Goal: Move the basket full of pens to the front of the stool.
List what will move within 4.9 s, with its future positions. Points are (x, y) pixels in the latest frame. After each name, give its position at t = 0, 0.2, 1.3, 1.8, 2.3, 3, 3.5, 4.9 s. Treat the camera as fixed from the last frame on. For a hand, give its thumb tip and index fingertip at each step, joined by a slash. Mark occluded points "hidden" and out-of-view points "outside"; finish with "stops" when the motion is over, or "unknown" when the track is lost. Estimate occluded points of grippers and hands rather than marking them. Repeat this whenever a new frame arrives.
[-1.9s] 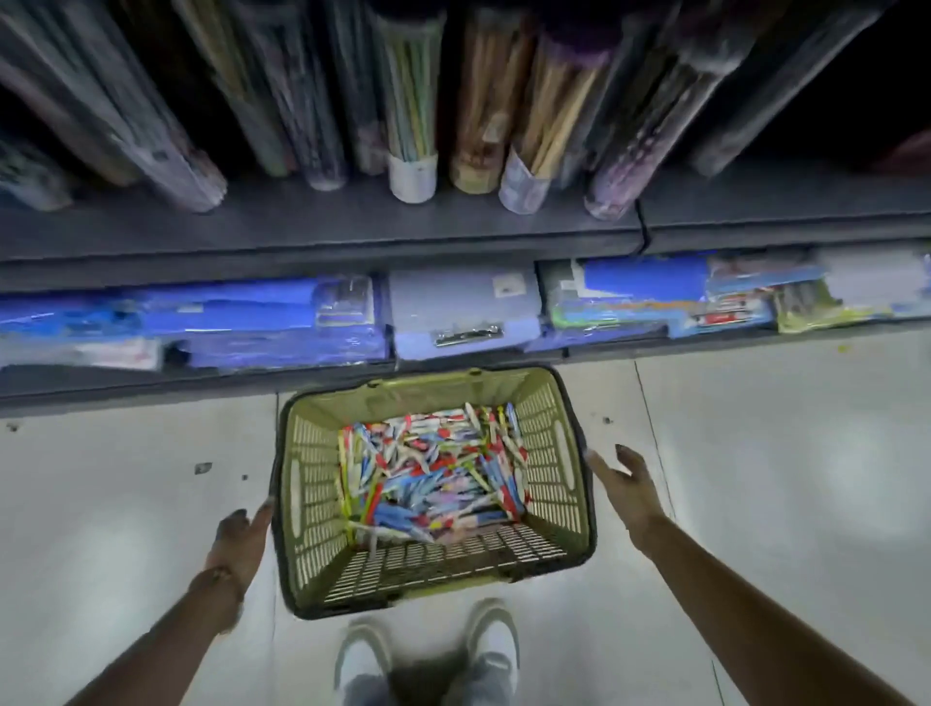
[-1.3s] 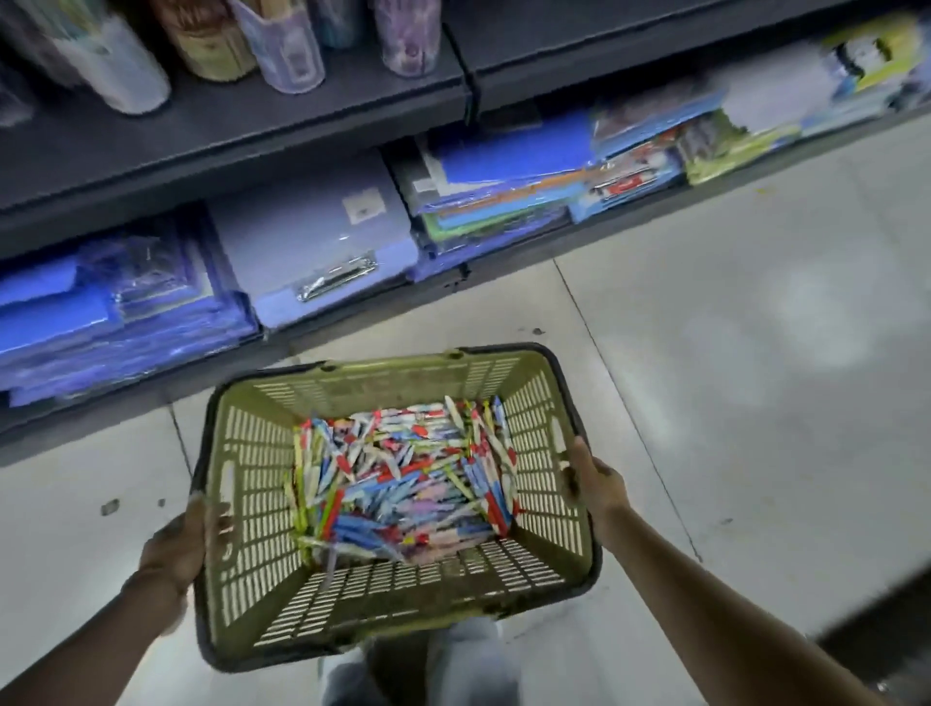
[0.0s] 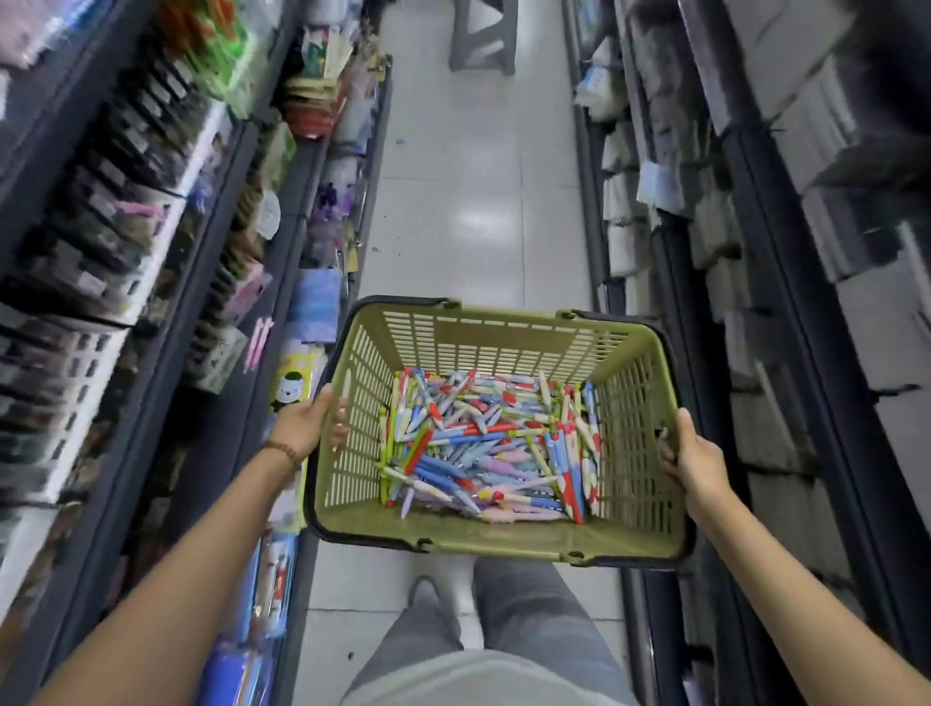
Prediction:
green shopping basket of pens: (498, 434) (504, 313) outside outside outside outside outside outside
left hand: (333, 382)/(350, 408) (359, 272)/(373, 298) outside outside outside outside outside outside
right hand: (677, 409)/(660, 441) (659, 292)/(644, 321) outside outside outside outside outside outside

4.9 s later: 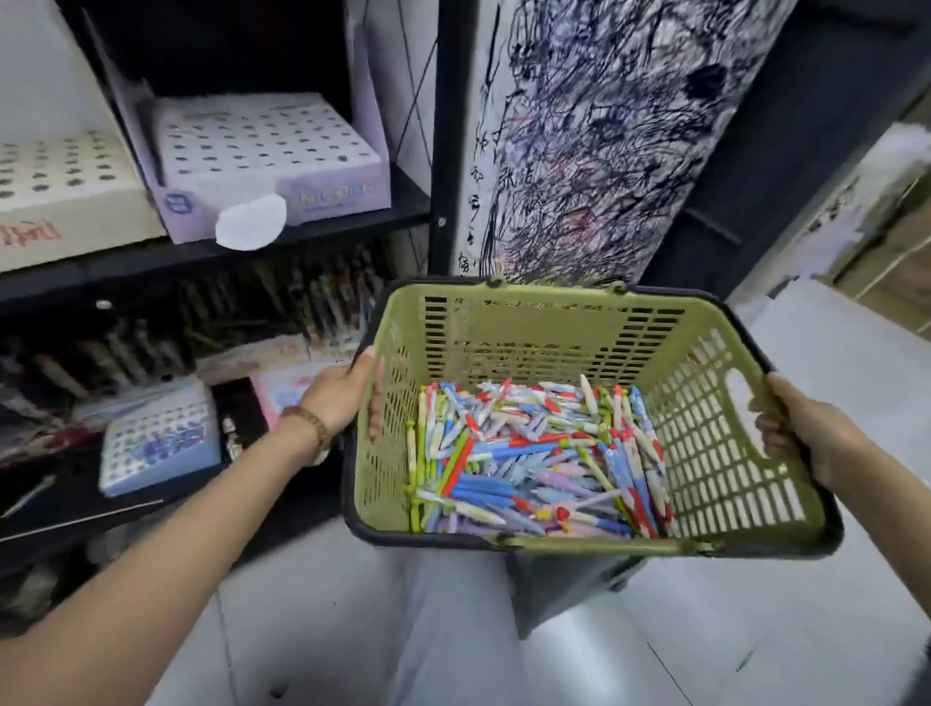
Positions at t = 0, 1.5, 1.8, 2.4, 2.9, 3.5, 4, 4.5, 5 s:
green shopping basket of pens: (570, 429) (616, 439) (611, 441) (541, 479) (619, 441) (609, 435) stops
gray plastic stool: (567, 585) (567, 585) (567, 585) (567, 585) (567, 585) (567, 585) (593, 579) (470, 624) (435, 670)
left hand: (377, 345)/(383, 390) (443, 355)/(450, 396) (449, 357)/(441, 398) (316, 395)/(325, 430) (434, 354)/(438, 392) (543, 575)/(515, 561) (587, 558)/(566, 555) (462, 600)/(458, 577) (295, 618)/(295, 596)
right hand: (767, 373)/(758, 410) (785, 385)/(768, 417) unknown

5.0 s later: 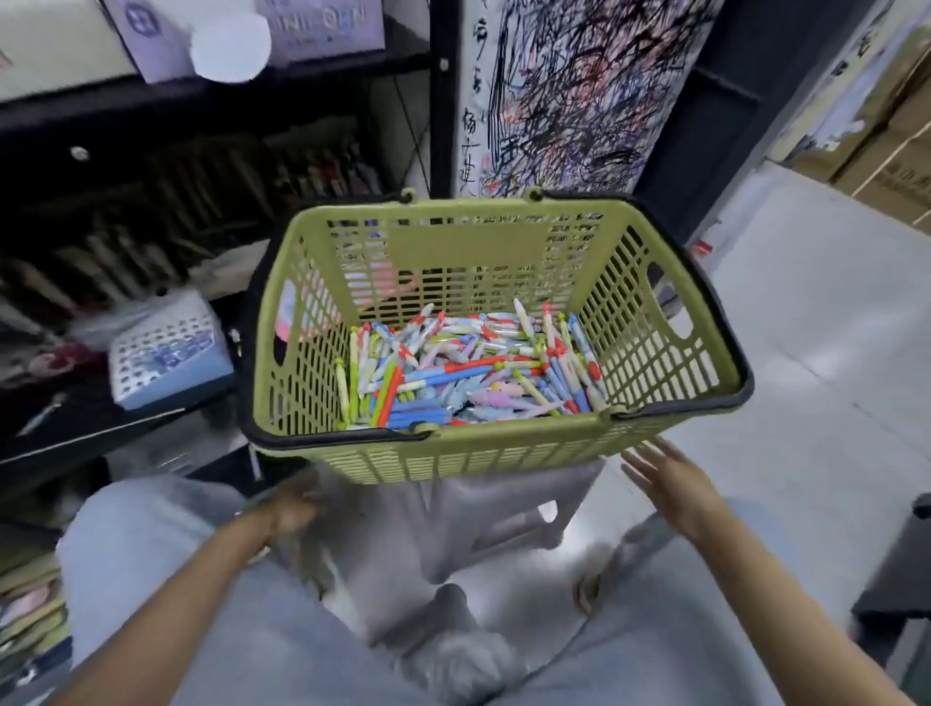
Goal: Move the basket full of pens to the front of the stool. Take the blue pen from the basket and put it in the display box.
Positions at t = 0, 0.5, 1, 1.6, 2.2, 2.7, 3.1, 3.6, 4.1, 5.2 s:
green shopping basket of pens: (487, 338) (516, 341) (536, 333) (536, 333) (536, 333) (536, 333) (536, 333) (536, 333) (536, 333) hidden
light blue unicorn pen: hidden hidden hidden hidden (489, 316) (425, 270) (422, 267) (405, 271) (403, 271) outside
light blue unicorn pen: hidden hidden hidden hidden hidden hidden (524, 357) (424, 293) (423, 289) outside
light blue unicorn pen: hidden hidden hidden hidden hidden hidden hidden hidden (512, 387) outside
left hand: (335, 498)/(331, 484) (320, 321)/(343, 313) (473, 283)/(477, 283) (458, 301)/(463, 306) (477, 285)/(474, 295) (445, 253)/(447, 265) (442, 249)/(450, 272) (438, 253)/(443, 267) (434, 250)/(439, 257) outside
right hand: (634, 450)/(626, 437) (709, 308)/(697, 284) (529, 353)/(506, 340) (520, 406)/(494, 375) (489, 281)/(481, 295) (514, 403)/(500, 396) (509, 318)/(506, 317) (493, 380)/(485, 389) (514, 397)/(500, 381) outside

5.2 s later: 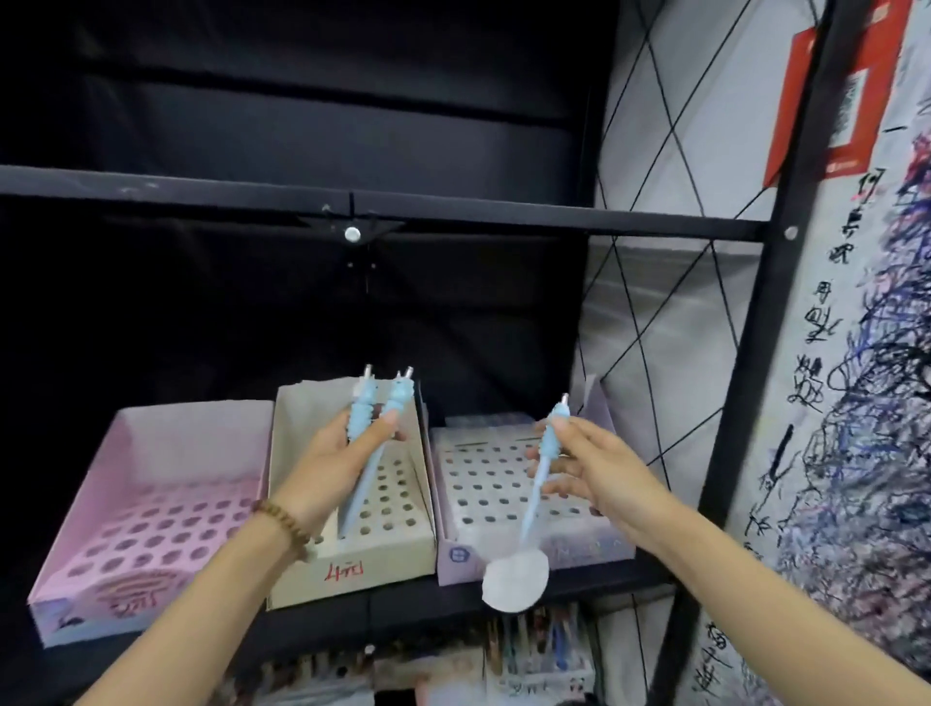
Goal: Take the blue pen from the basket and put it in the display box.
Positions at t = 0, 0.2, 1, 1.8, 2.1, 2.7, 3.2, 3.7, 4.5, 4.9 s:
light blue unicorn pen: (355, 437) (352, 447) (363, 457) (393, 440) (393, 441) (391, 445) (394, 447) (453, 405) (490, 401) (515, 401)
light blue unicorn pen: (377, 448) (369, 459) (380, 454) (433, 419) (495, 413) (483, 409) (469, 427) stops
light blue unicorn pen: (544, 466) (515, 445) (460, 424) (450, 423) stops
left hand: (393, 406)/(403, 431) (380, 414)/(392, 437) (382, 412)/(403, 430) (446, 419)/(434, 413) (449, 432)/(422, 424) (438, 445)/(415, 431) (443, 444)/(416, 430) (453, 398)/(460, 393) (483, 423)/(474, 403) (465, 461)/(430, 395)
right hand: (551, 417)/(531, 430) (524, 404)/(513, 417) (449, 400)/(451, 403) (444, 395)/(430, 402) (510, 368)/(497, 366) (492, 373)/(484, 370) (466, 414)/(455, 409) (502, 352)/(485, 353) (501, 363)/(490, 365) (520, 365)/(519, 360)

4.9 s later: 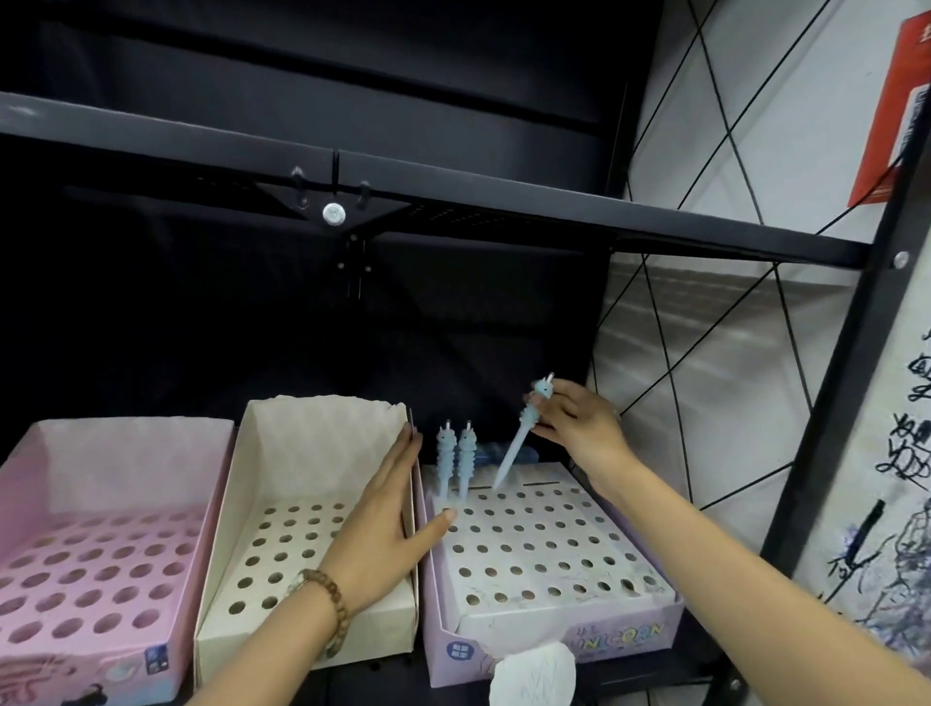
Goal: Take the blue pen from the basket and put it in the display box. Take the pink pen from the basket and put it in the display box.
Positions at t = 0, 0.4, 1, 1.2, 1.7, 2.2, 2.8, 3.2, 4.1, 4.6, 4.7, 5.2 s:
light blue unicorn pen: (521, 434) (485, 456) (485, 465) stops
left hand: (461, 511)/(424, 425) (461, 516)/(429, 427) (533, 651)/(514, 540) outside outside outside outside outside outside outside outside outside
right hand: (532, 394)/(530, 389) (478, 439)/(471, 429) (609, 515)/(583, 491) outside outside outside outside outside outside outside outside outside

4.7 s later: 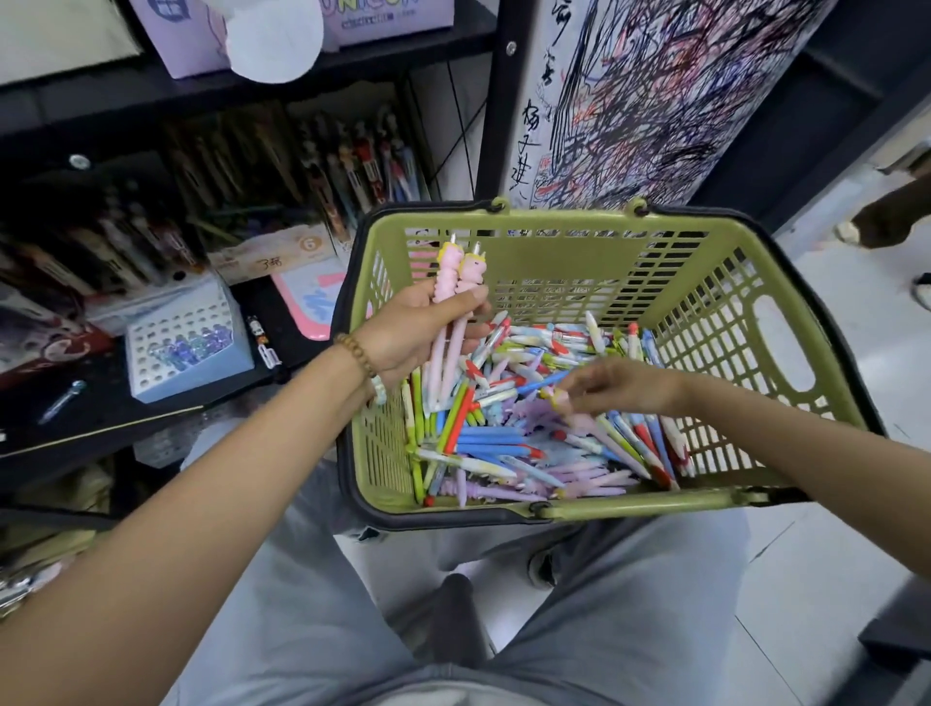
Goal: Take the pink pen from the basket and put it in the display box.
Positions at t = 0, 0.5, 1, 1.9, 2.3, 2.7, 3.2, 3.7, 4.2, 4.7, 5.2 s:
pink unicorn pen: (441, 309) (346, 172) outside outside outside outside outside outside outside outside outside
pink unicorn pen: (461, 317) (361, 165) outside outside outside outside outside outside outside stops
pink unicorn pen: (589, 426) (422, 188) outside outside outside outside outside outside outside outside outside
left hand: (481, 295)/(485, 296) (390, 145)/(408, 153) outside outside outside outside outside outside outside outside outside
right hand: (561, 408)/(554, 409) (397, 116)/(409, 102) outside outside outside outside outside outside outside outside outside

